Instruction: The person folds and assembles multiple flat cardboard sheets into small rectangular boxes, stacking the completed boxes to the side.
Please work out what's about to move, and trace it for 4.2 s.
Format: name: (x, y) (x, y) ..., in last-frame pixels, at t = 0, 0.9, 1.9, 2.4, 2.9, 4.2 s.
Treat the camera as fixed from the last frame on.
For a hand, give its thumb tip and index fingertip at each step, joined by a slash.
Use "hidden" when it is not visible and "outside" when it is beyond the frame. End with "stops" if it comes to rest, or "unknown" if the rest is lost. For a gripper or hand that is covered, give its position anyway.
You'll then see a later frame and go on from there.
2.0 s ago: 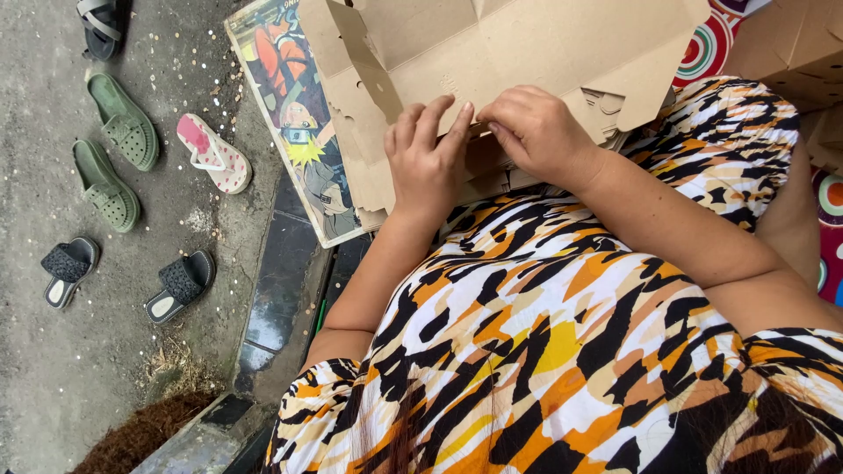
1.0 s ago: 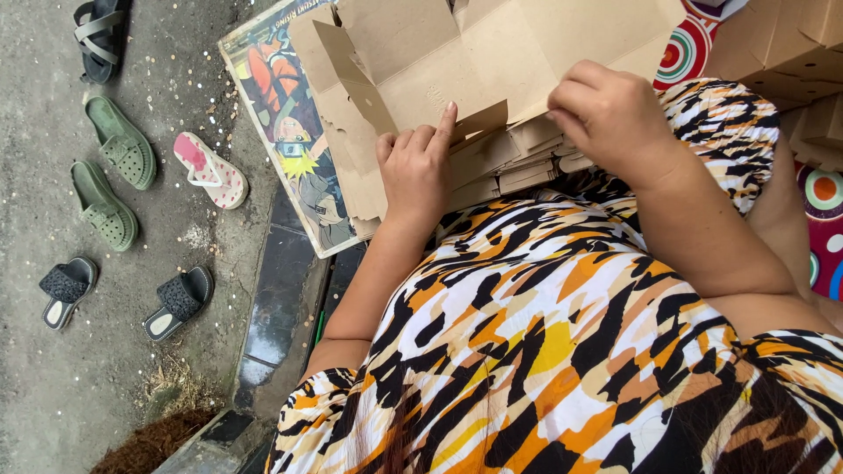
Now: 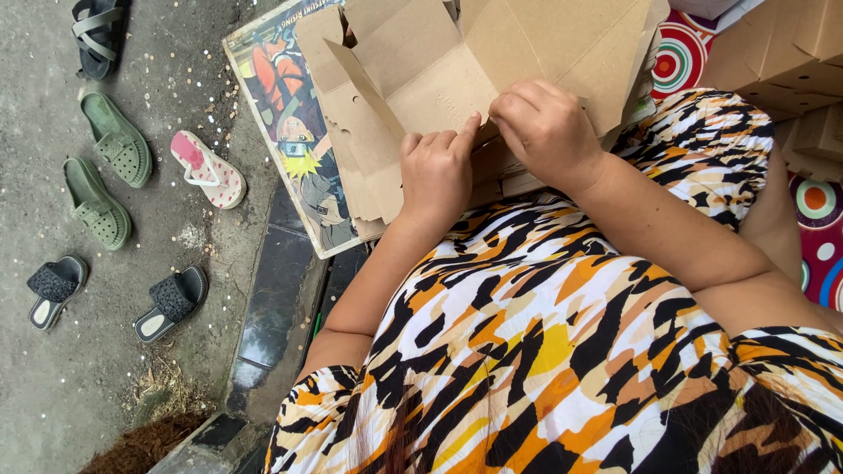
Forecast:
brown cardboard box blank: (481, 79) (491, 81) (486, 97) (496, 114) stops
left hand: (450, 147)/(476, 118) (380, 139)/(351, 113) (427, 173)/(407, 117) (433, 178)/(433, 156) (420, 162)/(422, 171) (433, 149)/(432, 161)
right hand: (494, 107)/(497, 113) (483, 139)/(479, 133) (487, 158)/(493, 136) (455, 172)/(430, 144) (459, 168)/(440, 143) (457, 170)/(431, 140)

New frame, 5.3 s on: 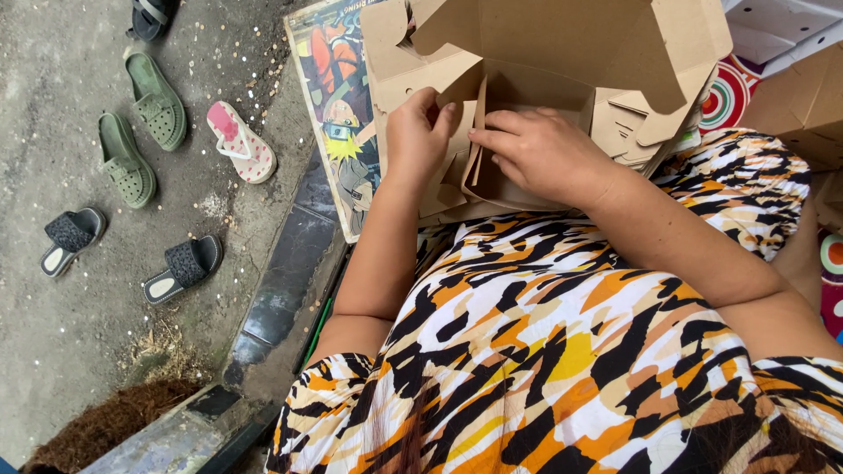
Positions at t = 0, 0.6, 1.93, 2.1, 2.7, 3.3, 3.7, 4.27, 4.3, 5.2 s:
brown cardboard box blank: (537, 99) (537, 96) (547, 106) (553, 113) (548, 126) (542, 130) (534, 127) (529, 126) (528, 127) (544, 106)
left hand: (449, 106)/(433, 124) (457, 99)/(450, 112) (470, 102)/(438, 73) (458, 72)/(459, 51) (473, 123)/(484, 126) (474, 121)/(480, 105) (482, 129)/(485, 94) (474, 111)/(480, 90) (481, 110)/(481, 85) (490, 157)/(488, 104)
right hand: (499, 157)/(473, 135) (498, 159)/(472, 133) (666, 77)/(672, 83) (644, 119)/(655, 114) (610, 139)/(618, 73) (598, 139)/(610, 78) (587, 156)/(605, 91) (593, 186)/(602, 93) (596, 188)/(601, 93) (586, 168)/(587, 116)

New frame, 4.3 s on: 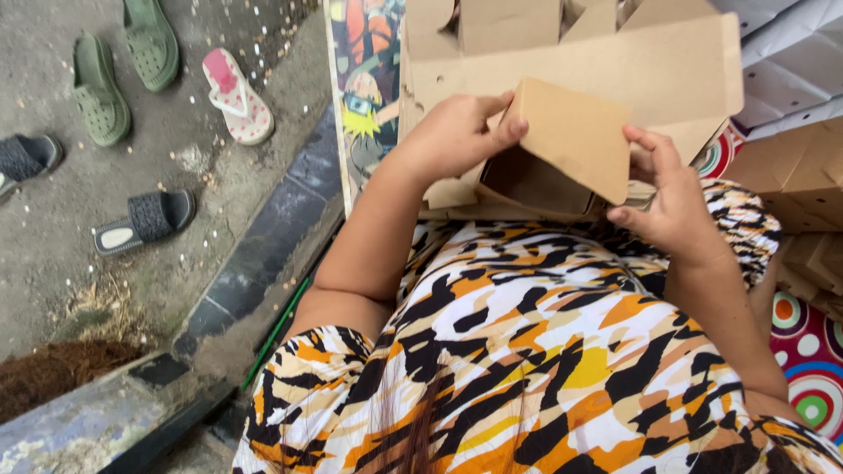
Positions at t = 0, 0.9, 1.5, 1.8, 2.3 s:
brown cardboard box blank: (558, 147) (575, 132) (578, 122) (577, 123) (581, 112)
left hand: (528, 122)/(521, 100) (515, 168)/(523, 119) (505, 153)/(530, 129) (510, 165)/(534, 127) (512, 149)/(514, 98)
right hand: (610, 216)/(626, 131) (602, 196)/(611, 149) (599, 187)/(593, 158) (591, 193)/(590, 164) (601, 188)/(603, 156)

